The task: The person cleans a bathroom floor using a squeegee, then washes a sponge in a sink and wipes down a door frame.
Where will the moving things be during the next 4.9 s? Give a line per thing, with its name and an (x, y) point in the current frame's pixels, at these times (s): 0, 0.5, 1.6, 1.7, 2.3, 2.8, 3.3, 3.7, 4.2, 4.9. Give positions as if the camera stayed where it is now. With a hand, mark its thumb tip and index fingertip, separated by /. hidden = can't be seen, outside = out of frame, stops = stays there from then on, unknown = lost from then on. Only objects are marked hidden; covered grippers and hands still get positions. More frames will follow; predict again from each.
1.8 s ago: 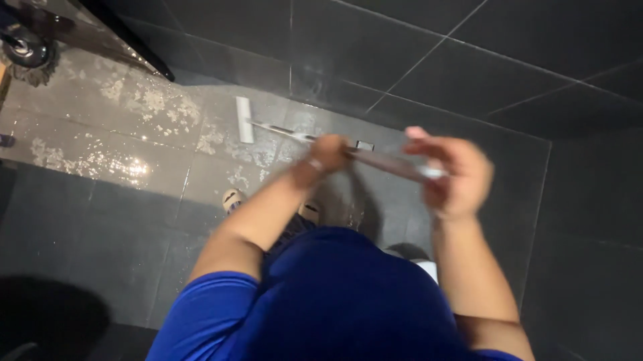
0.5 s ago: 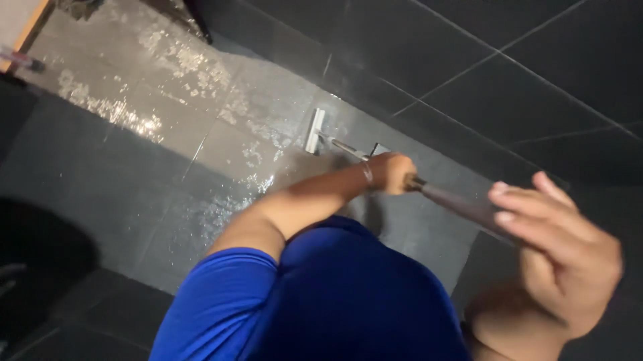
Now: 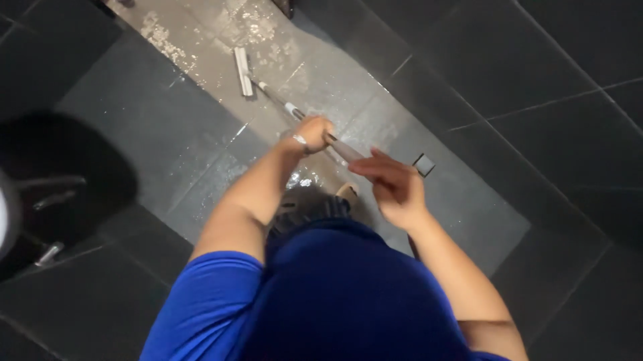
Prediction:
long-handled floor squeegee: (303, 120) (380, 175) (411, 189) (387, 186) (373, 184) (305, 162) (333, 165) (290, 190) (205, 243) (188, 293)
left hand: (330, 146)/(326, 145) (413, 198)/(404, 190) (430, 218)/(415, 212) (398, 212)/(390, 209) (405, 209)/(403, 205) (344, 173)/(338, 171) (381, 161)/(375, 160) (352, 169)/(346, 168) (258, 198)/(253, 201) (225, 237)/(218, 238)
right hand: (384, 184)/(356, 174) (501, 257)/(470, 224) (538, 278)/(526, 242) (507, 269)/(495, 238) (515, 270)/(518, 232) (409, 177)/(401, 158) (470, 201)/(468, 153) (385, 189)/(371, 168) (233, 215)/(214, 206) (186, 267)/(167, 267)

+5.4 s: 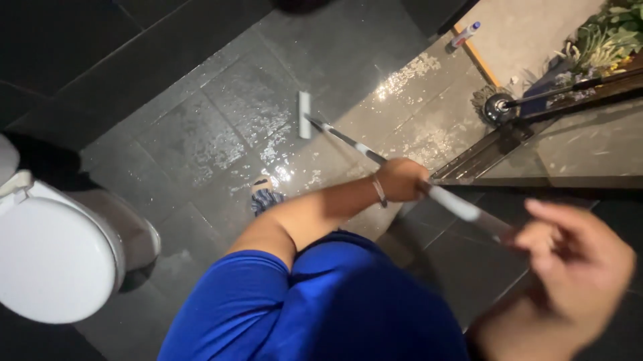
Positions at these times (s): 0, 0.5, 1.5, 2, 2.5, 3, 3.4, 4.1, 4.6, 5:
long-handled floor squeegee: (382, 161) (288, 158) (292, 183) (349, 190) (262, 191) (358, 198) (265, 181) (376, 158) (348, 156) (410, 89)
left hand: (425, 192)/(415, 184) (320, 172)/(317, 167) (323, 195)/(326, 192) (386, 213)/(370, 215) (290, 217)/(289, 212) (383, 232)/(383, 229) (298, 200)/(293, 199) (408, 193)/(401, 185) (385, 181)/(381, 177) (451, 103)/(446, 105)
right hand: (533, 243)/(543, 205) (373, 188)/(376, 164) (373, 222)/(378, 196) (465, 308)/(460, 266) (313, 276)/(311, 252) (467, 352)/(468, 300) (355, 243)/(347, 222) (492, 318)/(504, 271) (560, 246)/(531, 217) (531, 183)/(531, 144)

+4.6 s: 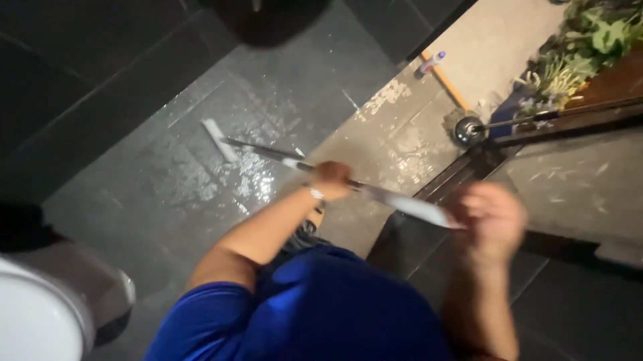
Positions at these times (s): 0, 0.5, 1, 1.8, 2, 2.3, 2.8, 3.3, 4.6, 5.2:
long-handled floor squeegee: (315, 171) (384, 99) outside outside outside outside stops
left hand: (349, 191)/(345, 187) (402, 115)/(398, 118) (429, 3)/(420, 8) outside outside outside outside outside outside outside
right hand: (487, 220)/(466, 201) (450, 156)/(449, 126) outside outside outside outside outside outside outside outside

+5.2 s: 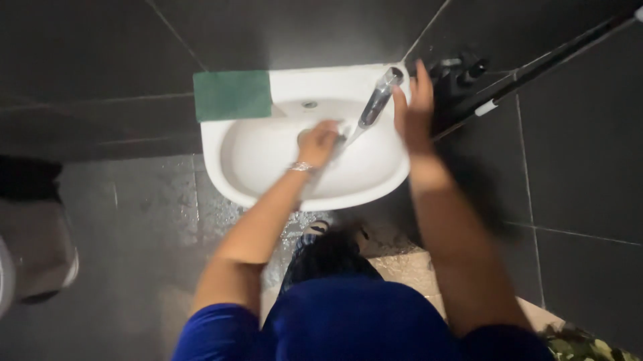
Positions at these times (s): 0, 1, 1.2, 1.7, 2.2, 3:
green scouring pad: (233, 95) (233, 95) (233, 95) (257, 122) (311, 239) outside
chrome faucet lever: (389, 82) (389, 82) (389, 82) (420, 100) hidden hidden
left hand: (332, 129)/(333, 120) (362, 127)/(373, 132) (359, 136)/(360, 128) (265, 119)/(264, 101) (252, 164)/(249, 172) (508, 358)/(507, 353)
right hand: (400, 93)/(415, 73) (368, 125)/(362, 130) (374, 137)/(371, 142) (395, 123)/(393, 90) (350, 209)/(359, 167) outside

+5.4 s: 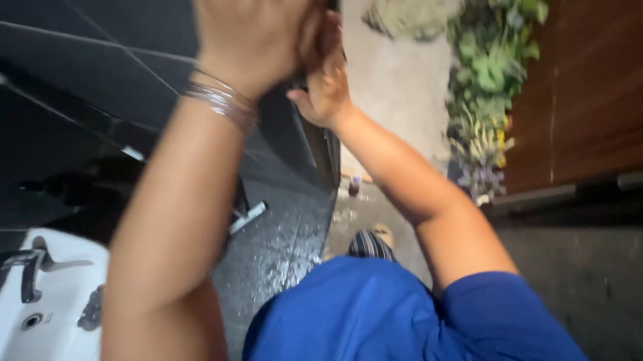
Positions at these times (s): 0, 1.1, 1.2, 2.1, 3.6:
right hand: (278, 84)/(300, 22) outside outside (430, 37)/(401, 5) (378, 112)/(369, 97)

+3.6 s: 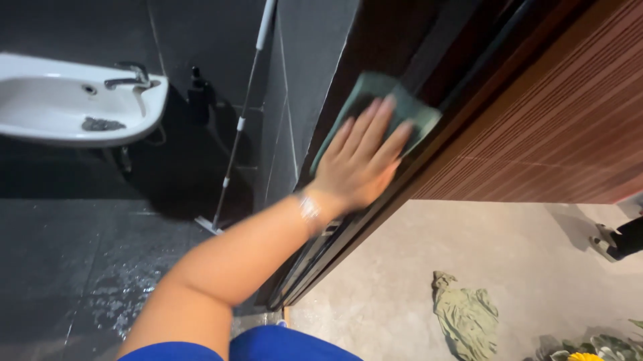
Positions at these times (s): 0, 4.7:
green scouring pad: (377, 122) (358, 151)
left hand: (391, 157)/(403, 123) (363, 184)/(384, 166)

